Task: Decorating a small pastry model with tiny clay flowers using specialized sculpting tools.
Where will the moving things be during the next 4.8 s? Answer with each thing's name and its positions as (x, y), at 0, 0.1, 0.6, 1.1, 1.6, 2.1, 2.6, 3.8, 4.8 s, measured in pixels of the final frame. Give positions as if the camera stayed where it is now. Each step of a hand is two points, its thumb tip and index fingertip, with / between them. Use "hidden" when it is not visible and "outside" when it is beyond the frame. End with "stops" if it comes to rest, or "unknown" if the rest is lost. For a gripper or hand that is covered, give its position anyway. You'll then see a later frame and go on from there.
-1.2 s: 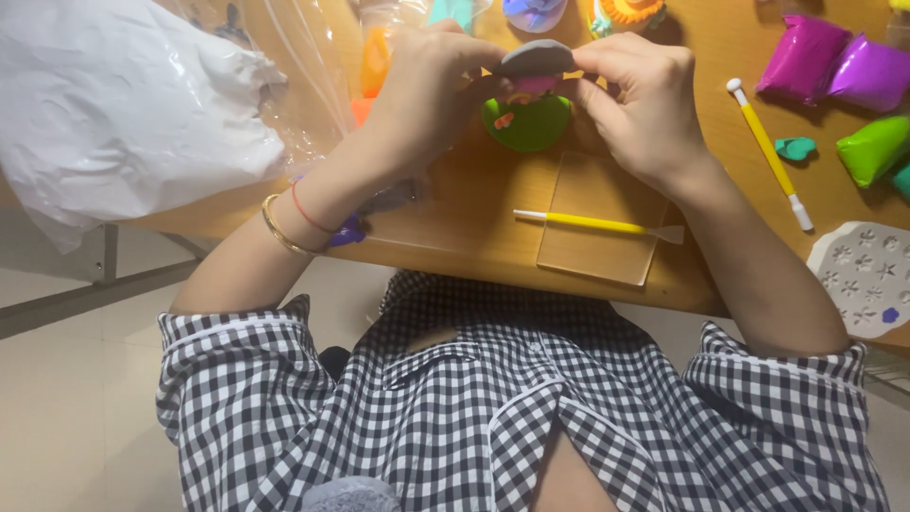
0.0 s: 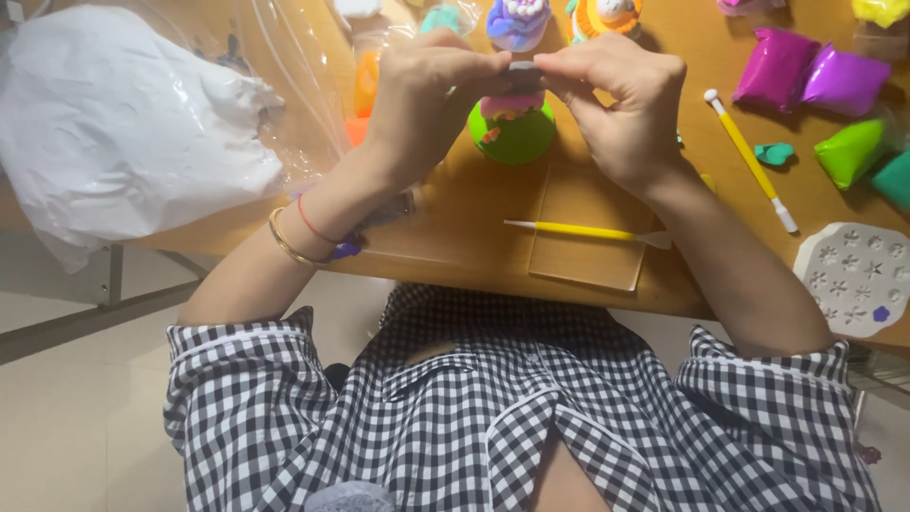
left hand: (506, 65)/(509, 68) (508, 66)/(508, 67) (512, 104)/(523, 79) (511, 100)/(513, 95) (519, 99)/(511, 96) (474, 105)/(466, 57) (500, 264)/(507, 252) (539, 273)/(536, 266) (307, 67)/(304, 79)
right hand: (542, 69)/(538, 62) (540, 70)/(539, 61) (534, 106)/(522, 58) (527, 103)/(519, 72) (526, 97)/(520, 74) (607, 113)/(615, 71) (616, 261)/(616, 248) (628, 251)/(629, 242) (631, 250)/(634, 240)

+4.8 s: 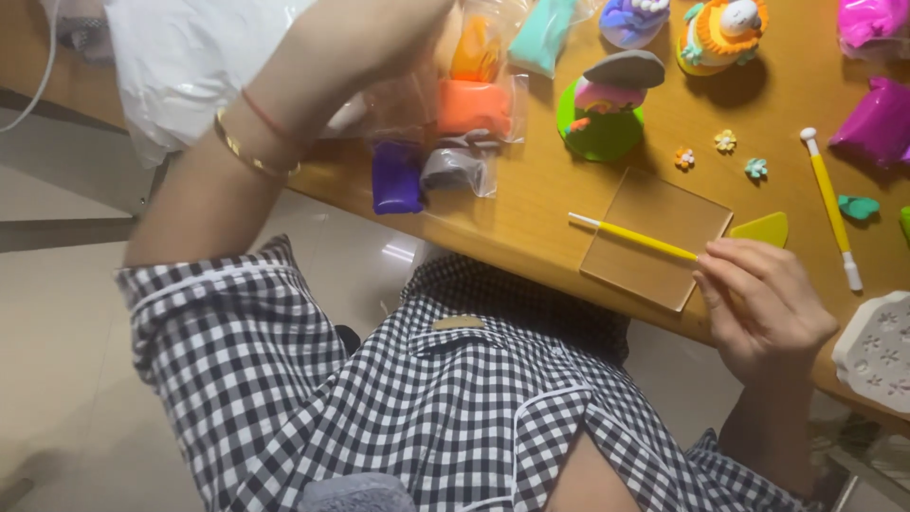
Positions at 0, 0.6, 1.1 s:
large clear zip bag of white clay: (235, 57) (219, 31) hidden
left hand: (413, 20)/(410, 31) (379, 85)/(358, 70) unknown
right hand: (697, 267)/(703, 257) (718, 283)/(723, 271) (506, 110)/(487, 103)

